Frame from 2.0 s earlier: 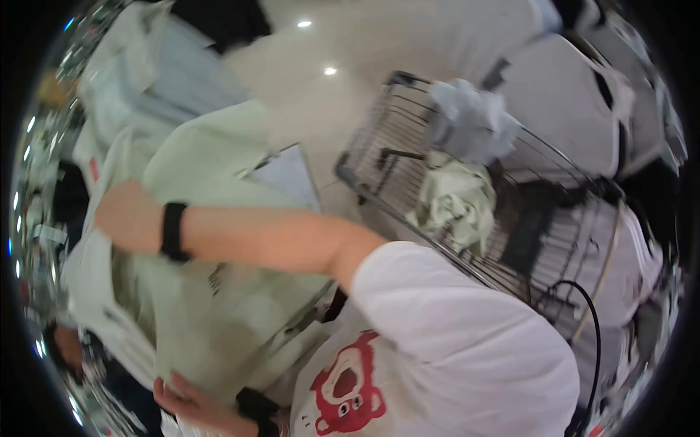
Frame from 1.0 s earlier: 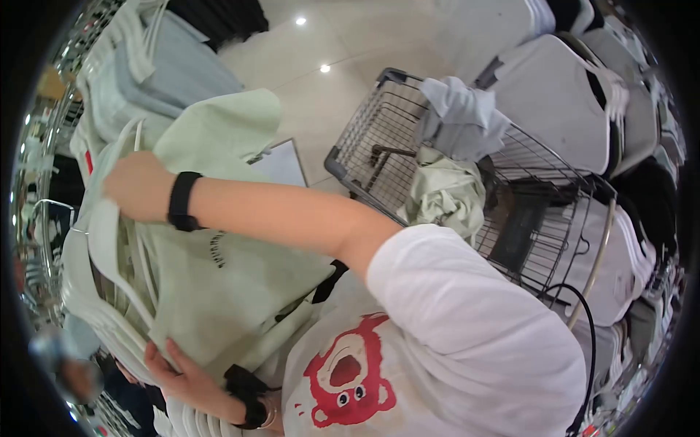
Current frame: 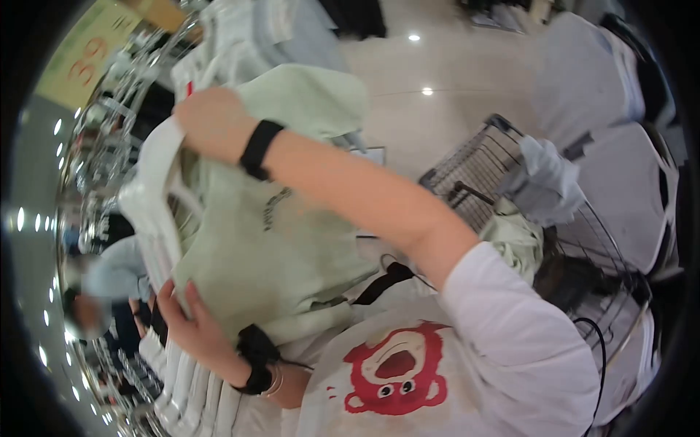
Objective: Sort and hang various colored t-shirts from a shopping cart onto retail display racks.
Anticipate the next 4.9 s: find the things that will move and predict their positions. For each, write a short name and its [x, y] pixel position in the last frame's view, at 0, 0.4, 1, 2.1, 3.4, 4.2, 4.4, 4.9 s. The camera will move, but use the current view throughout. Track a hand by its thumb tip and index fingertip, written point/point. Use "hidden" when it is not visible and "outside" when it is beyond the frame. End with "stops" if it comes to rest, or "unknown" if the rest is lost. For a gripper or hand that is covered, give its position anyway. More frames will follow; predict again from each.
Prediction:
light green t-shirt: [273, 224] [291, 227] [291, 225] [290, 226] [263, 209] stops
white plastic hanger: [159, 164] [177, 181] [179, 167] [183, 181] [155, 169] stops
light green t-shirt: [512, 238] [512, 238] [512, 238] [512, 238] [509, 251] [508, 246] [505, 244] [508, 269]
white plastic hanger: hidden hidden hidden [166, 75] [376, 292] [370, 303] [359, 309] [423, 293]
left hand: [184, 287]/[173, 284] [195, 292]/[184, 289] [191, 287]/[179, 282] [195, 299]/[181, 294] [382, 306]/[379, 301] [381, 327]/[377, 328] [378, 331]/[370, 334] [452, 312]/[434, 287]
right hand: [191, 134]/[191, 129] [191, 144]/[186, 133] [188, 149]/[181, 137] [190, 48]/[197, 45] [518, 261]/[522, 249] [479, 256]/[482, 244] [489, 252]/[492, 246] [542, 258]/[543, 262]

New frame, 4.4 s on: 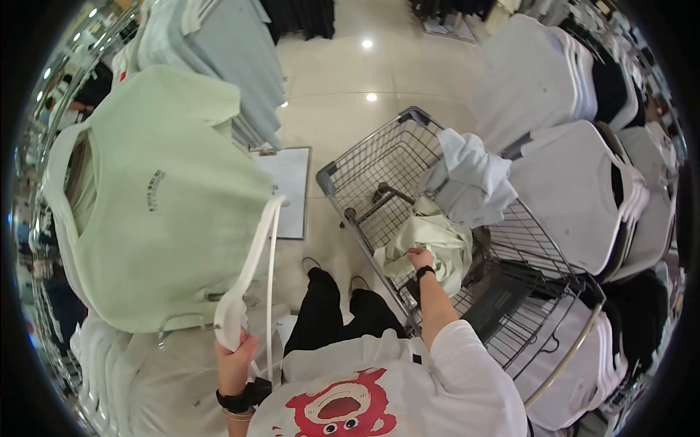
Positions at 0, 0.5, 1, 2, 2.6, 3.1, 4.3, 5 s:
light green t-shirt: [427, 246] [368, 314] [220, 299] [276, 388] [367, 386] [454, 352] [448, 247] [231, 327]
white plastic hanger: [231, 311] [251, 330] [112, 377] [137, 429] [146, 409] outside outside [53, 339]
left hand: [252, 336]/[244, 340] [311, 323]/[287, 290] [173, 325]/[152, 319] [207, 368]/[187, 368] [229, 339]/[209, 337] [440, 370]/[410, 368] [266, 409]/[253, 372] [88, 334]/[63, 317]
right hand: [407, 255]/[411, 248] [431, 262]/[433, 266] [311, 325]/[309, 266] [408, 336]/[396, 312] [498, 351]/[474, 337] [456, 342]/[445, 328] [468, 96]/[482, 114] [125, 297]/[63, 261]

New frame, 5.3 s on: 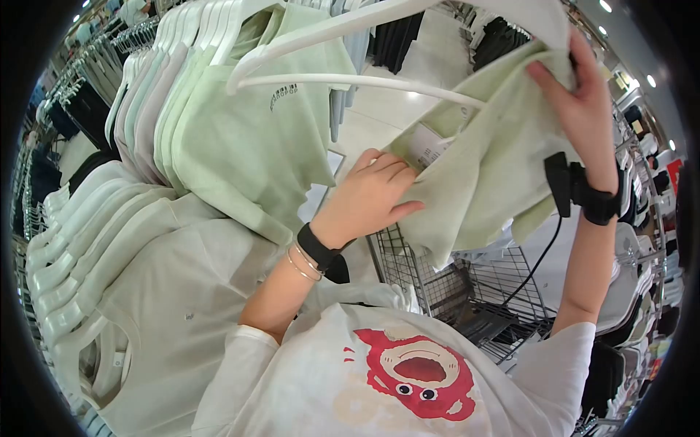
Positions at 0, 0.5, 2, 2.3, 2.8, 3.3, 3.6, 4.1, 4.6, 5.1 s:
metal shopping cart: [465, 279] [465, 279] [465, 279] [465, 279] [465, 279] [465, 279] [469, 243] [471, 237] [471, 211] [486, 178]
light green t-shirt: [481, 164] [410, 188] [276, 91] [254, 121] [251, 137] [268, 110] stops
white plastic hanger: [530, 13] [523, 130] outside outside [250, 1] outside stops
left hand: [415, 199]/[410, 178] [335, 151]/[315, 150] [176, 90]/[165, 81] [174, 112]/[160, 112] [176, 125]/[164, 117] [274, 181]/[276, 163] [267, 254]/[262, 250] [303, 126]/[294, 113] [349, 181]/[351, 173] [385, 162]/[388, 154]
right hand: [533, 67]/[541, 26] [535, 150]/[541, 125] [328, 74]/[333, 56] [294, 27]/[295, 10] [309, 38]/[307, 28] [418, 207]/[422, 195] [418, 295]/[431, 283] [415, 284]/[420, 281] [423, 231]/[428, 232] [423, 189]/[429, 190]

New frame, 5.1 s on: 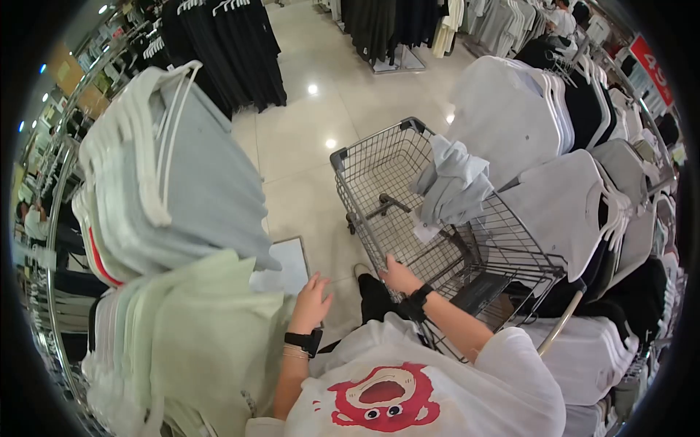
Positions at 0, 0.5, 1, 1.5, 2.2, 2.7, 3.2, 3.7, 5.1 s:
metal shopping cart: [437, 229] [437, 181] [415, 156] [357, 111] stops
light gray t-shirt: [457, 175] [457, 175] [462, 169] [450, 133] [259, 189] [237, 202] [294, 119] [378, 95] [268, 199]
left hand: [333, 296]/[329, 281] [394, 270]/[389, 257] [382, 255]/[377, 247] [381, 183]/[396, 155] [229, 200]/[232, 186] [183, 214]/[193, 179] [252, 220]/[228, 221] [279, 179]/[282, 169] [233, 199]/[220, 192]
right hand: [381, 272]/[387, 263] [406, 233]/[408, 226] [462, 172]/[462, 178] [415, 83]/[422, 68] [286, 149]/[285, 145] [280, 221]/[238, 180] [308, 17]/[282, 16] outside [241, 182]/[232, 178]

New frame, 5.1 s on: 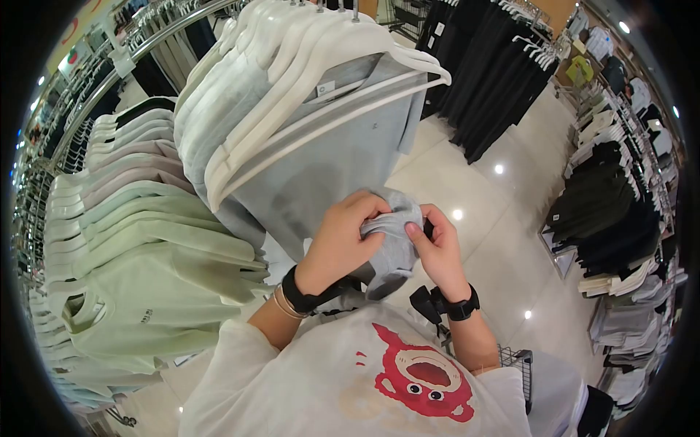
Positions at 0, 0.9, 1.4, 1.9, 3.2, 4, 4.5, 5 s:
light gray t-shirt: [392, 240] [417, 238] [437, 233] [491, 244] [465, 231] [457, 243] [431, 249] [368, 225]
white plastic hanger: [345, 42] [334, 42] [407, 63] [418, 164] [450, 194] [523, 181] [465, 216] [404, 140]
left hand: [381, 233]/[386, 212] [266, 124]/[256, 108] [336, 102]/[321, 90] [366, 210]/[349, 210] [415, 229]/[404, 221] [357, 220]/[348, 211] [403, 232]/[404, 214] [282, 203]/[260, 179]
right hand: [406, 229]/[406, 212] [461, 193]/[464, 189] [486, 184]/[485, 182] [540, 191]/[539, 191] [522, 184]/[515, 162] [549, 209]/[560, 181] [494, 238]/[501, 215] [462, 192]/[473, 170]

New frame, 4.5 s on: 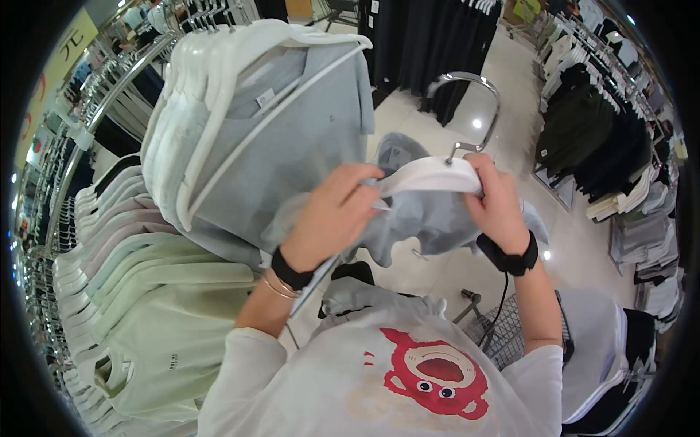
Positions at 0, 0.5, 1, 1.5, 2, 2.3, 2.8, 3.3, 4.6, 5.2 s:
metal shopping cart: [509, 328] [509, 328] [509, 328] [509, 328] [509, 328] [509, 328] [509, 328] [514, 382] [559, 377] [559, 377]
light gray t-shirt: [421, 219] [351, 214] [293, 169] [279, 176] [335, 127] stops
white plastic hanger: [437, 175] [353, 121] [284, 48] [253, 67] stops
white plastic hanger: [243, 46] [243, 46] [243, 46] [243, 46] outside [418, 13] [459, 248] [448, 229] [509, 218] [433, 113]
light gray t-shirt: hidden hidden hidden hidden hidden hidden [526, 379] [526, 379] [566, 303] [438, 208]
left hand: [372, 208]/[365, 190] [249, 216]/[223, 201] [202, 146]/[167, 151] [184, 209]/[164, 200] [202, 166]/[188, 153] [240, 133]/[224, 111] [448, 245]/[454, 235] [430, 238]/[430, 229] [490, 257]/[501, 232] [448, 152]/[436, 139]
right hand: [471, 187]/[468, 161] [423, 151]/[427, 127] [346, 65]/[361, 55] [364, 41]/[361, 36] outside [505, 14]/[513, 18] [463, 274]/[472, 273] [471, 349]/[474, 352] [577, 330]/[577, 311] [420, 272]/[433, 222]

